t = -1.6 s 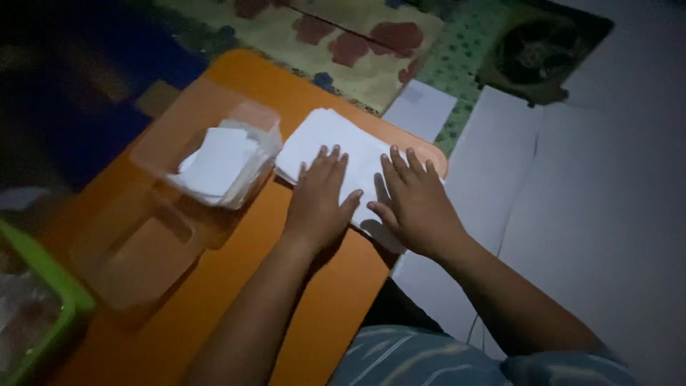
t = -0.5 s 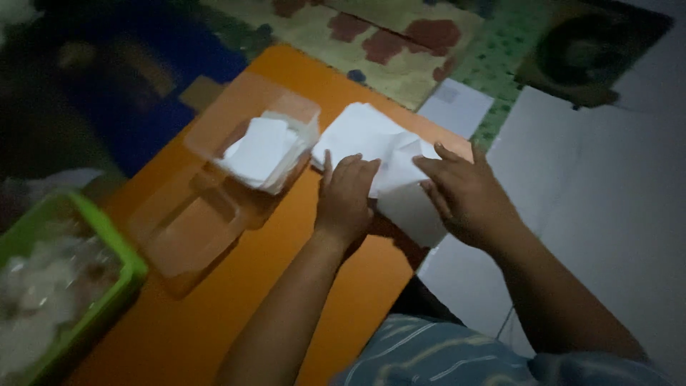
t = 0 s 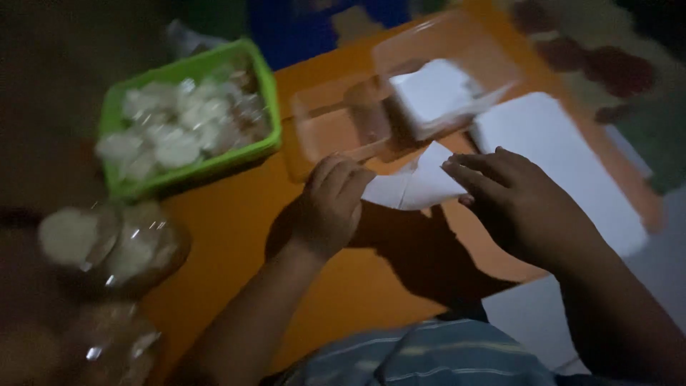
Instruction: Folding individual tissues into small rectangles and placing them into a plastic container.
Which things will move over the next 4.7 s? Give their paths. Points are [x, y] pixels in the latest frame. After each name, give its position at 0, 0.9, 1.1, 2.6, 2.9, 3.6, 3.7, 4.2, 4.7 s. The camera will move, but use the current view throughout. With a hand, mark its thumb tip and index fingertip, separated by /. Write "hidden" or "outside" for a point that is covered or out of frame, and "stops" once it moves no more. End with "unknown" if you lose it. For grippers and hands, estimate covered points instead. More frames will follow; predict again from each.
white tissue: [416, 184] [259, 233] [258, 228] [258, 228] [273, 241] [289, 229] [294, 228] [294, 223] [297, 222]
left hand: [344, 190]/[371, 177] [329, 270]/[315, 237] [330, 261]/[326, 226] [280, 310]/[277, 271] [274, 299]/[277, 283] [256, 252]/[258, 245] [264, 251]/[253, 232] [261, 244]/[254, 234] [268, 242]/[250, 223]
right hand: [463, 198]/[449, 163] [352, 266]/[334, 214] [344, 268]/[324, 223] [408, 273]/[380, 226] [388, 263]/[380, 250] [380, 212]/[382, 210] [383, 209]/[390, 202] [356, 217]/[358, 195] [371, 228]/[372, 172]

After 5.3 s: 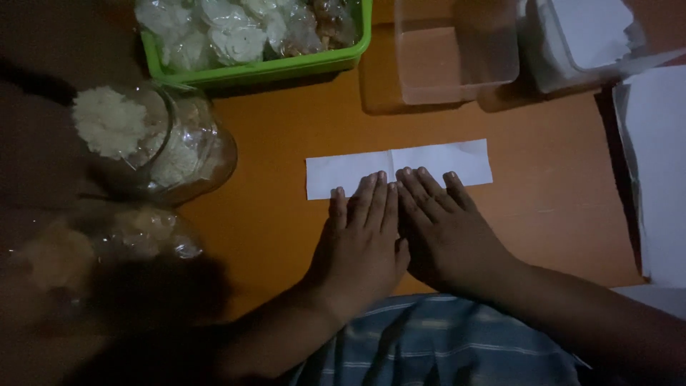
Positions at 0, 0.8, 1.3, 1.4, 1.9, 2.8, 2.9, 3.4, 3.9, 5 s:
white tissue: [393, 165] [381, 169] [379, 171] [377, 170] [378, 169] [388, 167] [390, 168] stops
left hand: [408, 239]/[396, 185] [348, 233]/[319, 188] [339, 209]/[317, 169] [330, 188]/[316, 161] [316, 175]/[312, 163] [299, 190]/[319, 185] [299, 192]/[320, 186] [364, 187]/[353, 159] [392, 207]/[389, 160] [335, 182]/[318, 145]
right hand: [401, 256]/[397, 188] [461, 230]/[487, 172] [485, 198]/[465, 149] [468, 177]/[454, 139] [450, 173]/[444, 144] [461, 178]/[463, 149] [458, 178]/[463, 152] [465, 162]/[447, 140] [401, 205]/[389, 155] [426, 216]/[436, 136]

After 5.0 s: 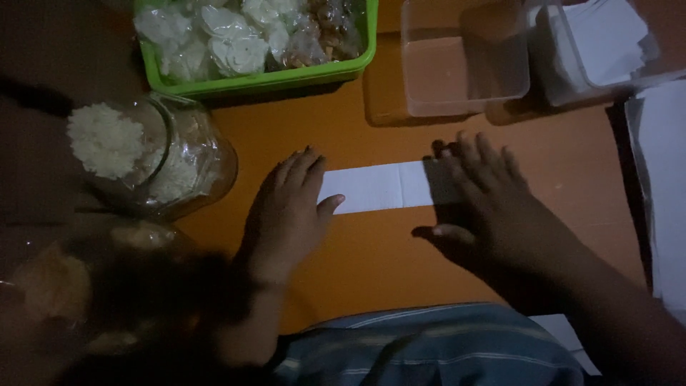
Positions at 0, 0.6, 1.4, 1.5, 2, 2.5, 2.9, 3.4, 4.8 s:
white tissue: [399, 184] [388, 189] [403, 194] [409, 193] [437, 188] [438, 189] [439, 184] [437, 187] [431, 186]
left hand: [339, 197]/[323, 159] [326, 191]/[312, 168] [383, 222]/[387, 181] [386, 219]/[383, 208] [376, 192]/[376, 171] [384, 197]/[387, 173] [384, 202]/[384, 173] [385, 201]/[385, 175] [388, 216]/[388, 171]
right hand: [434, 235]/[444, 153] [412, 249]/[392, 195] [408, 254]/[394, 209] [409, 255]/[407, 228] [412, 255]/[401, 223] [405, 253]/[401, 233] [421, 233]/[420, 217] [499, 189]/[494, 152] [408, 256]/[390, 210]

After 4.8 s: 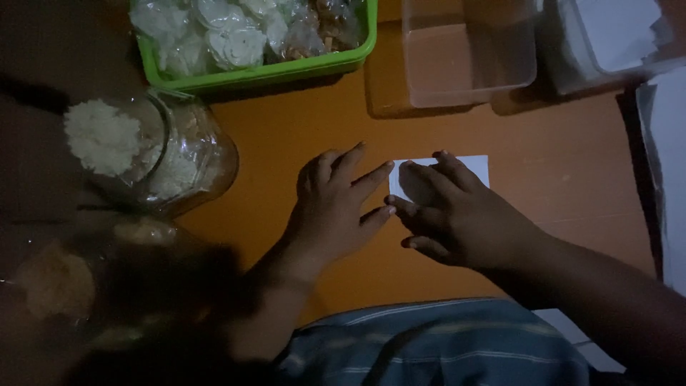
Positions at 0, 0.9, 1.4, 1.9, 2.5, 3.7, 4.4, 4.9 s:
left hand: [390, 208]/[390, 162] [397, 214]/[387, 158] [391, 212]/[390, 162] [391, 226]/[398, 182] [383, 195]/[394, 167] [398, 202]/[395, 159] stops
right hand: [411, 248]/[392, 202] [416, 248]/[392, 204] [416, 247]/[392, 202] [413, 247]/[392, 203] [414, 248]/[389, 205] [408, 234]/[400, 167] [456, 220]/[482, 149] [436, 215]/[432, 144]

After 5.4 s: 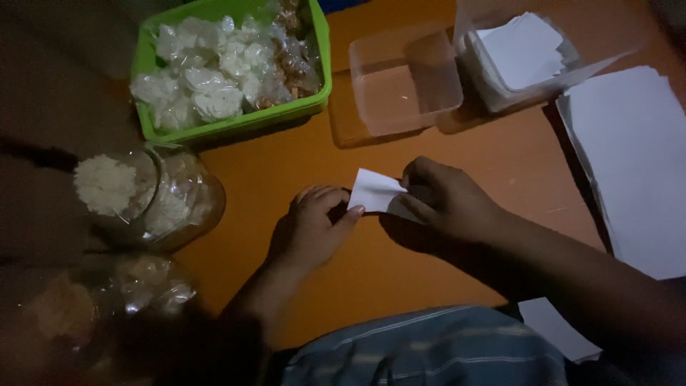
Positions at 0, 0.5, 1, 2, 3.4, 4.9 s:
white tissue: [384, 194] [394, 89] [377, 72] [383, 87] [384, 80] [390, 94]
left hand: [365, 205]/[352, 200] [356, 89]/[350, 88] [374, 109]/[366, 86] [375, 120]/[379, 98] [377, 121]/[388, 100] [453, 170]/[464, 149]
right hand: [402, 200]/[402, 179] [431, 93]/[423, 69] [384, 78]/[385, 71] [392, 102]/[397, 95] [385, 110]/[400, 101] [481, 178]/[465, 144]

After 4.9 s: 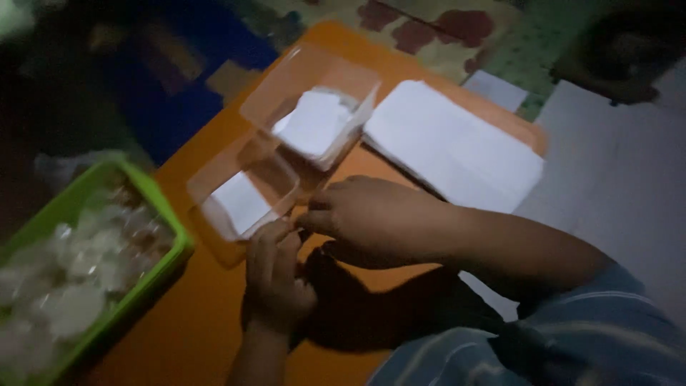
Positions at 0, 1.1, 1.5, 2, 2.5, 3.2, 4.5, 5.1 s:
white tissue: [454, 148] [483, 126] [483, 130] [495, 156] [407, 203] [272, 355] [255, 347] [259, 343]
left hand: [302, 254]/[303, 231] [450, 180]/[441, 153] [417, 178]/[426, 153] [390, 171]/[405, 161] [332, 196]/[329, 197] [223, 353]/[220, 350] outside/[271, 381] [310, 340]/[275, 305]
right hand: [325, 248]/[299, 228] [465, 190]/[457, 175] [480, 174]/[475, 166] [513, 158]/[508, 142] [446, 221]/[440, 164] [346, 259]/[335, 243] [358, 321]/[336, 308] [309, 342]/[275, 304]

